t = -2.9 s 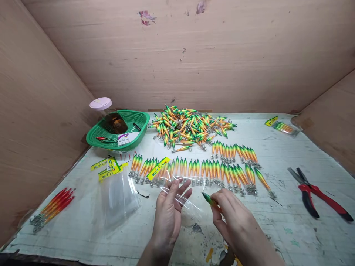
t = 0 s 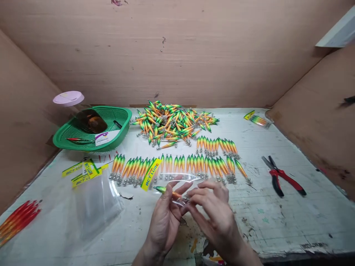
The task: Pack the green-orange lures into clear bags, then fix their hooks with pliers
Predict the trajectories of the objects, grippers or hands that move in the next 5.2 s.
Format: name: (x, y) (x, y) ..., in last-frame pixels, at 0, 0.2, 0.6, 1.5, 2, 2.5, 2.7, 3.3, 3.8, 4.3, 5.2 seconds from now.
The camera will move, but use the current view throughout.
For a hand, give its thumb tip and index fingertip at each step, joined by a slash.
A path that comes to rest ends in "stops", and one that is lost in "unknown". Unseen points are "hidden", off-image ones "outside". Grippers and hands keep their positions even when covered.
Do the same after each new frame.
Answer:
clear bag with yellow header: (171, 187) (170, 187) (176, 191) (172, 187) (172, 189) (172, 191) (174, 193) (172, 193) (173, 192) (175, 193) (177, 194)
green-orange lure: (241, 169) (241, 169) (241, 168) (176, 186) (177, 185) (170, 190) (172, 191) (171, 192) (172, 192) (174, 193) (177, 194)
green-orange lure: (231, 166) (231, 166) (231, 166) (231, 166) (231, 166) (231, 166) (231, 165) (240, 169) (186, 194) (174, 187) (179, 189)
left hand: (171, 183)/(178, 175) (169, 184)/(175, 175) (173, 184)/(180, 176) (172, 184)/(178, 173) (174, 184)/(181, 177) (169, 185)/(175, 174) (169, 184)/(174, 172) (167, 181)/(169, 171) (165, 181)/(168, 171) (170, 183)/(173, 174) (177, 184)/(177, 174)
right hand: (193, 204)/(191, 205) (236, 189)/(235, 184) (248, 178)/(250, 178) (200, 201)/(194, 202) (203, 197)/(198, 198) (242, 186)/(242, 180) (235, 180)/(235, 176) (254, 187)/(253, 182) (209, 220)/(201, 207) (201, 208)/(194, 206) (231, 171)/(235, 176)

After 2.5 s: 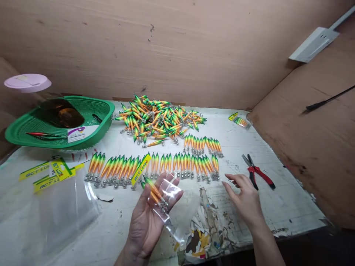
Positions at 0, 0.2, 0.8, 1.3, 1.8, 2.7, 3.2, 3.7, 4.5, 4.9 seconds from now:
green-orange lure: (155, 190) (158, 192) (156, 192) (157, 192) (159, 193) (162, 194) (160, 193) stops
green-orange lure: (215, 163) (217, 164) (224, 167) (171, 195) (158, 188) (165, 188) (163, 188) (164, 186) (163, 188) (162, 189)
green-orange lure: hidden (212, 164) (212, 164) (212, 164) (212, 164) (209, 163) (219, 159) (185, 196) (165, 182) (165, 184)
left hand: (154, 185)/(161, 173) (154, 184)/(160, 171) (153, 181)/(155, 170) (151, 181)/(154, 170) (155, 183)/(159, 173) (163, 183)/(164, 173) (161, 182)/(161, 172) (160, 180)/(160, 170) (161, 183)/(164, 173) (160, 183)/(161, 174)
right hand: (225, 183)/(225, 178) (219, 178)/(220, 174) (235, 184)/(235, 179) (193, 219)/(186, 207) (185, 208)/(178, 207) (216, 169)/(219, 174) (227, 169)/(226, 167) (207, 222)/(200, 210) (192, 201)/(189, 199) (216, 171)/(218, 173)

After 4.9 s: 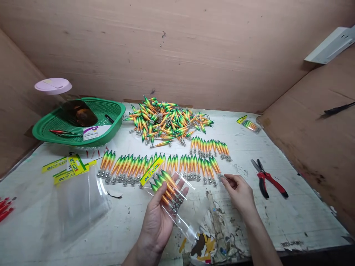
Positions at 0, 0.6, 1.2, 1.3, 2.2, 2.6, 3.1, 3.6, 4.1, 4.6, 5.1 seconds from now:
clear bag with yellow header: (167, 192) (169, 193) (167, 193) (167, 192) (167, 191) (169, 192) (170, 191) (171, 190) (175, 196) (173, 214) (174, 210)
green-orange lure: (162, 197) (164, 197) (162, 197) (162, 197) (162, 196) (162, 197) (162, 197) (164, 199) (168, 202) (166, 216) (166, 210)
green-orange lure: (165, 193) (167, 193) (166, 194) (166, 193) (165, 192) (166, 193) (166, 193) (169, 195) (173, 200) (170, 213) (171, 208)
green-orange lure: (169, 189) (171, 190) (169, 190) (169, 188) (169, 187) (170, 189) (171, 189) (173, 191) (177, 197) (174, 212) (175, 207)
green-orange lure: (171, 184) (173, 184) (171, 184) (171, 183) (170, 181) (173, 185) (174, 186) (177, 188) (181, 194) (179, 211) (179, 206)
green-orange lure: (209, 168) (209, 168) (209, 168) (209, 168) (200, 200) (179, 183) (180, 183) (181, 183) (185, 191) (183, 209) (183, 205)
pair of green-orange lures: (214, 165) (216, 165) (224, 170) (225, 173) stops
left hand: (166, 183)/(168, 174) (169, 183)/(172, 176) (168, 184)/(170, 175) (168, 183)/(169, 174) (166, 181)/(169, 173) (170, 183)/(173, 174) (171, 184)/(174, 175) (178, 184)/(176, 178) (184, 192)/(186, 189) (182, 217)/(182, 209) (172, 249)/(168, 226)
right hand: (222, 175)/(225, 177) (225, 172)/(224, 172) (230, 176)/(232, 176) (221, 183)/(224, 182) (220, 224)/(216, 214) (203, 203)/(196, 189) (202, 200)/(197, 197) (200, 201)/(198, 199) (197, 214)/(193, 214) (181, 235)/(182, 239) (179, 233)/(181, 246)

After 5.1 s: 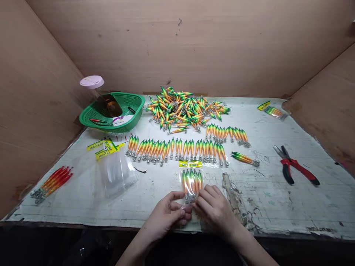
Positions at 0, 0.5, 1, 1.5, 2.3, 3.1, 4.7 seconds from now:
clear bag with yellow header: (191, 185) (192, 186) (191, 185) (191, 185) (192, 188) (192, 187) (201, 179)
green-orange lure: (185, 184) (184, 186) (185, 186) (184, 186) (184, 187) (185, 187) (193, 182)
green-orange lure: (189, 183) (188, 185) (188, 185) (188, 185) (189, 186) (189, 186) (198, 181)
green-orange lure: (192, 183) (192, 185) (192, 185) (192, 185) (192, 186) (193, 186) (203, 181)
green-orange lure: (196, 182) (196, 185) (196, 184) (196, 185) (196, 185) (196, 185) (209, 180)
green-orange lure: (200, 181) (199, 185) (200, 184) (200, 184) (200, 185) (200, 184) (214, 180)
left hand: (192, 211)/(187, 198) (190, 208)/(184, 198) (191, 208)/(184, 198) (185, 204)/(179, 194) (179, 217)/(189, 218) (179, 208)/(184, 214) (208, 189)/(201, 185)
right hand: (197, 200)/(199, 212) (181, 219)/(184, 223) (184, 220)/(185, 227) (287, 208)/(283, 209) (213, 220)/(205, 221) (213, 211)/(207, 212) (218, 189)/(215, 190)

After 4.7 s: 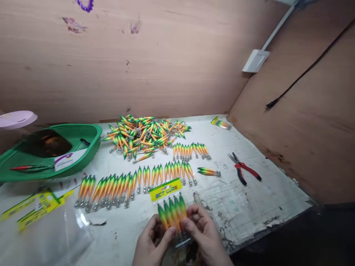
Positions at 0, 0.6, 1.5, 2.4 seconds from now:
clear bag with yellow header: (171, 211) (179, 208) (181, 205) (182, 200)
green-orange lure: (163, 218) (172, 212) (174, 208) (174, 204)
green-orange lure: (169, 215) (177, 210) (179, 206) (180, 203)
green-orange lure: (174, 213) (182, 208) (184, 204) (184, 202)
green-orange lure: (179, 210) (187, 205) (189, 203) (190, 200)
green-orange lure: (184, 208) (192, 204) (193, 202) (195, 200)
left hand: (175, 226)/(171, 219) (167, 222)/(166, 223) (166, 225)/(167, 238) (180, 214)/(174, 222)
right hand: (186, 220)/(186, 219) (184, 215)/(181, 206) (183, 213)/(184, 206) (183, 212)/(182, 205)

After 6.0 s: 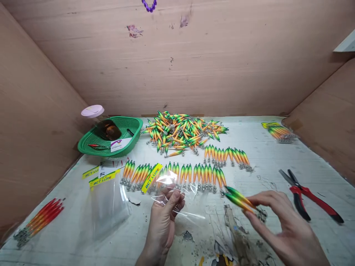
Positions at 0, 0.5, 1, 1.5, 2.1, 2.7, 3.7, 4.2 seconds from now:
pair of green-orange lures: (241, 201) (202, 206) (191, 202) (186, 207) (179, 204) (190, 199) (188, 198) (182, 201)
clear bag with yellow header: (171, 194) (165, 195) (175, 200) (175, 201) (178, 199) (180, 199) (182, 196) (183, 196)
left hand: (181, 191)/(171, 187) (180, 193)/(171, 189) (189, 200)/(182, 192) (192, 199)/(188, 192) (185, 198)/(193, 192) (179, 195)/(193, 189) (186, 202)/(190, 187) (188, 198)/(196, 189)
right hand: (247, 210)/(247, 204) (214, 212)/(209, 210) (201, 206)/(198, 203) (198, 210)/(200, 198) (210, 215)/(207, 211) (216, 213)/(212, 200) (212, 216)/(210, 205) (203, 222)/(201, 207)

